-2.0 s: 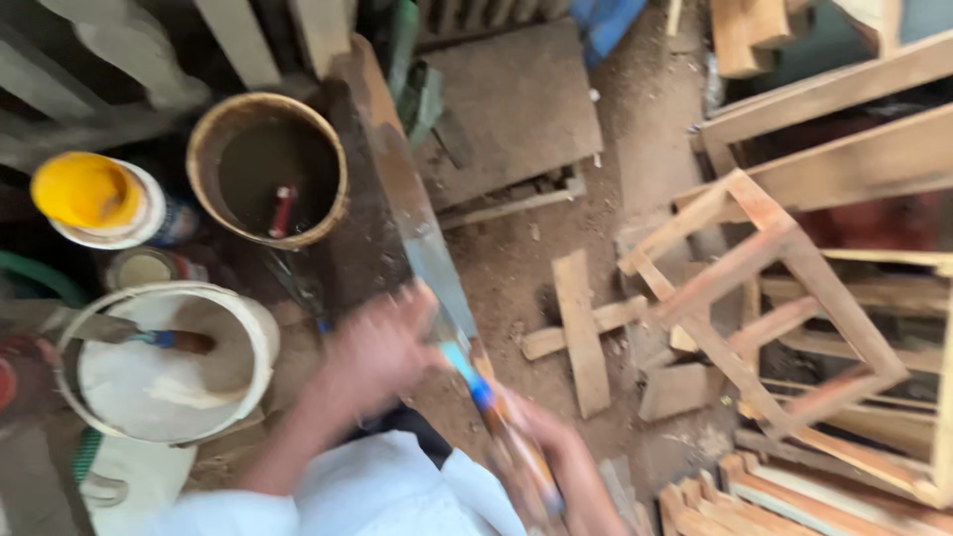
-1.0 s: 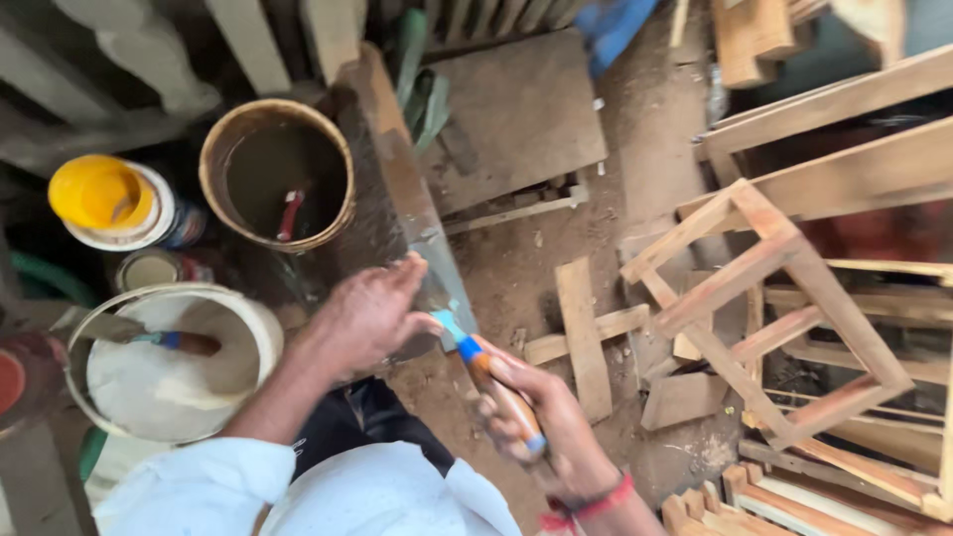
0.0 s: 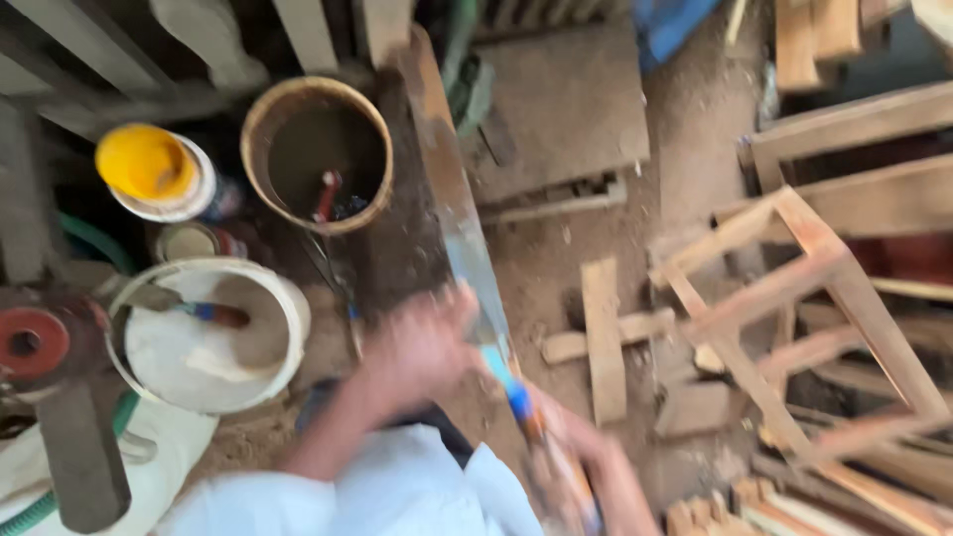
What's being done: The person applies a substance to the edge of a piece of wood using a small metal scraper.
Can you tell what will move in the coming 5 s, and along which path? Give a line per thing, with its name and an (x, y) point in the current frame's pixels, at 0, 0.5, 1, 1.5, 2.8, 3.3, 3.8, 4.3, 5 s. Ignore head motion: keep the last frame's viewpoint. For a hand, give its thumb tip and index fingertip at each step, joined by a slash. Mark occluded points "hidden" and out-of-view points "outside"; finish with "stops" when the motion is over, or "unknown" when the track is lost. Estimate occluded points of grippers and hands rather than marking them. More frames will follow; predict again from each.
wide chisel with wooden handle and blue collar: (511, 387) (527, 440) (534, 464) (519, 436) (538, 443) (543, 459) (535, 451) (529, 399) (550, 456)
left hand: (469, 374)/(468, 352) (506, 409)/(486, 333) (504, 429)/(489, 355) (492, 414)/(468, 336) (506, 409)/(509, 350) (518, 426)/(497, 344) (501, 428)/(499, 363) (495, 376)/(488, 313) (516, 418)/(505, 344)
right hand: (546, 403)/(518, 375) (562, 426)/(533, 398) (561, 448)/(540, 419) (562, 476)/(527, 434) (569, 416)/(547, 394) (574, 425)/(549, 407) (565, 426)/(538, 399) (572, 418)/(545, 392) (569, 424)/(546, 402)

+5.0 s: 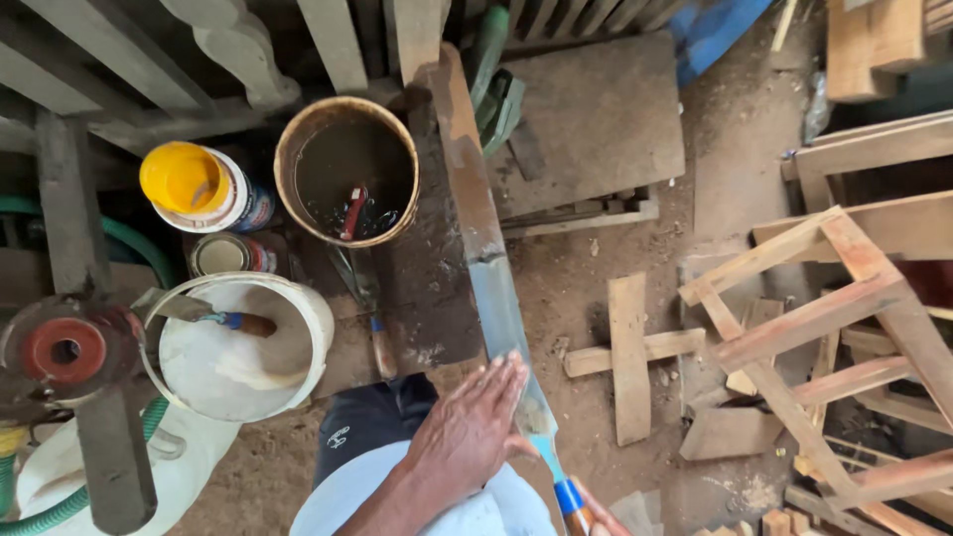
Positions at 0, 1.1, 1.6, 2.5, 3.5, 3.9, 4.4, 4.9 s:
wide chisel with wooden handle and blue collar: (561, 481) (563, 438) (566, 481) (552, 378) (558, 365) (569, 496) (567, 519) (558, 463)
left hand: (528, 439)/(521, 362) (511, 408)/(499, 331) (549, 457)/(541, 373) (529, 357)/(524, 289) (534, 344)/(528, 279) (548, 459)/(542, 380) (548, 486)/(546, 409) (525, 430)/(535, 386)
right hand: (582, 448)/(561, 422) (609, 490)/(580, 449) (610, 501)/(581, 475) (600, 425)/(572, 392) (610, 423)/(575, 387) (602, 475)/(573, 432) (599, 496)/(578, 459) (597, 496)/(563, 443)

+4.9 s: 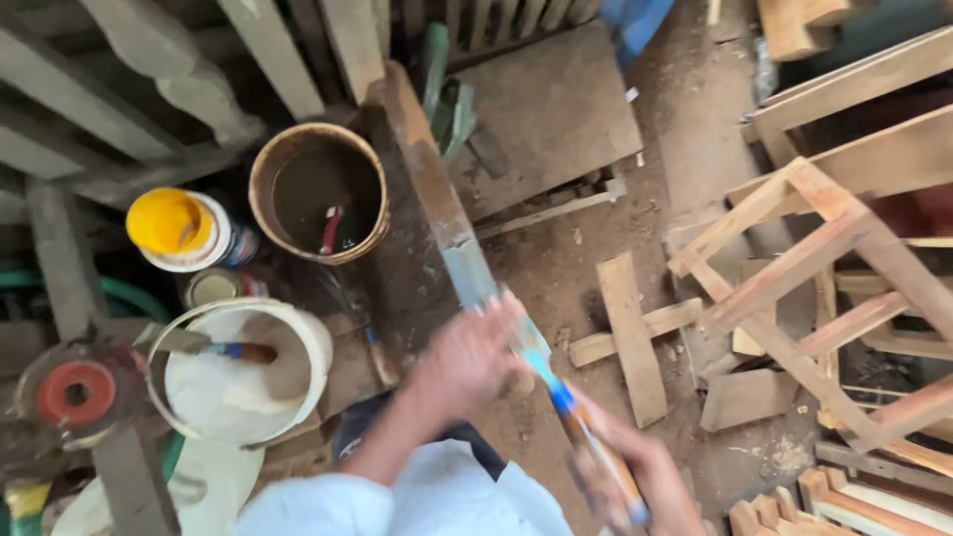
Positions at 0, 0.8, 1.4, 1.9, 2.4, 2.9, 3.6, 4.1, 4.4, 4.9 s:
wide chisel with wooden handle and blue collar: (554, 387) (565, 396) (561, 362) (582, 446) (575, 444) (541, 348) (573, 423) (557, 377) (555, 357) (565, 404)
left hand: (522, 372)/(522, 330) (533, 373)/(517, 315) (528, 356)/(514, 296) (555, 423)/(538, 351) (542, 419)/(530, 354) (511, 333)/(505, 292) (532, 401)/(527, 376) (526, 360)/(524, 337) (521, 341)/(508, 282) (527, 386)/(524, 341)
right hand: (588, 398)/(553, 365) (599, 390)/(563, 365) (604, 387)/(553, 356) (608, 436)/(571, 397) (604, 426)/(575, 401) (585, 370)/(555, 349) (597, 399)/(566, 373) (603, 425)/(569, 393) (600, 392)/(571, 371) (587, 391)/(554, 365)

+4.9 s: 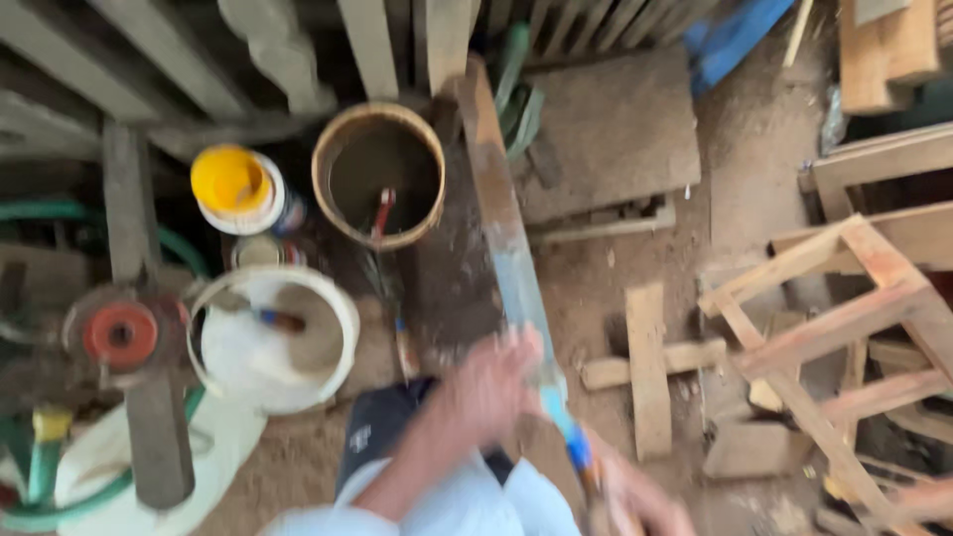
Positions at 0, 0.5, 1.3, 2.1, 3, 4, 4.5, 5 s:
wide chisel with wooden handle and blue collar: (573, 436) (569, 458) (553, 372) (544, 377) (560, 408) (569, 448) (565, 400) (461, 442)
left hand: (536, 411)/(540, 366) (540, 430)/(528, 374) (521, 344)/(515, 292) (513, 364)/(509, 329) (521, 395)/(514, 353) (530, 432)/(529, 404) (506, 359)/(488, 291) (331, 317)/(350, 279)
right hand: (599, 428)/(567, 396) (586, 431)/(554, 402) (597, 398)/(568, 375) (591, 411)/(561, 408) (601, 443)/(560, 403) (604, 461)/(574, 426) (614, 433)/(576, 399) (523, 495)/(481, 425)

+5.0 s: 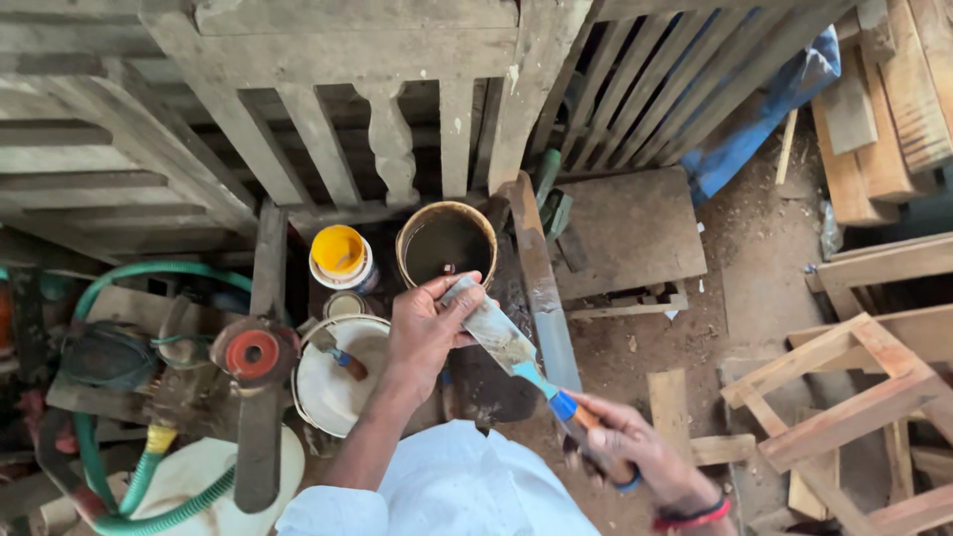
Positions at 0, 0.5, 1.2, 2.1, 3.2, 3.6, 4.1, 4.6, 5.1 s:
wide chisel with wooden handle and blue collar: (551, 393) (515, 328) (504, 262) (467, 281) (420, 249) (372, 200) (276, 246) (240, 268) (267, 267)
left hand: (479, 293)/(484, 277) (445, 221)/(464, 233) (450, 211)/(452, 218) (421, 261)/(428, 217) (317, 160)/(329, 169) (216, 122)/(237, 122) (71, 196)/(112, 192) (17, 221)/(72, 224) (55, 212)/(107, 213)
right hand: (594, 434)/(558, 398) (528, 357)/(531, 368) (508, 277)/(512, 292) (470, 296)/(475, 314) (434, 281)/(454, 283) (401, 235)/(411, 209) (331, 271)/(336, 249) (298, 292)/(312, 274) (318, 293)/(324, 269)

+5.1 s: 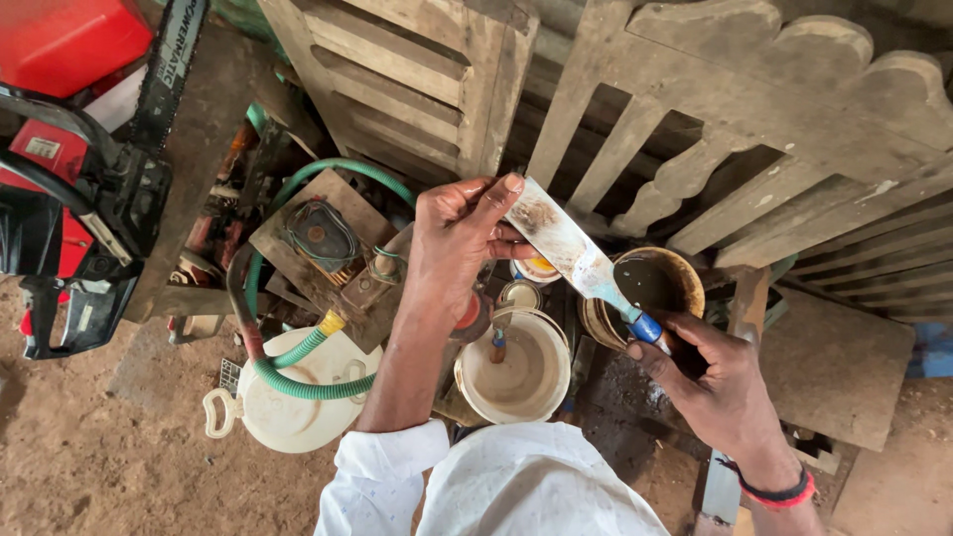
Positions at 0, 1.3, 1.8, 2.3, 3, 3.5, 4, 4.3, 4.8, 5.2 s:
wide chisel with wooden handle and blue collar: (633, 316) (788, 419) (829, 492) outside outside outside outside outside outside outside
left hand: (514, 179)/(532, 192) (817, 321)/(822, 277) (942, 455)/(918, 412) outside outside outside outside outside outside (769, 348)/(767, 352)
right hand: (639, 352)/(649, 329) (744, 444)/(749, 405) (776, 506)/(758, 466) outside/(783, 529) outside/(793, 532) outside/(797, 534) outside outside outside outside

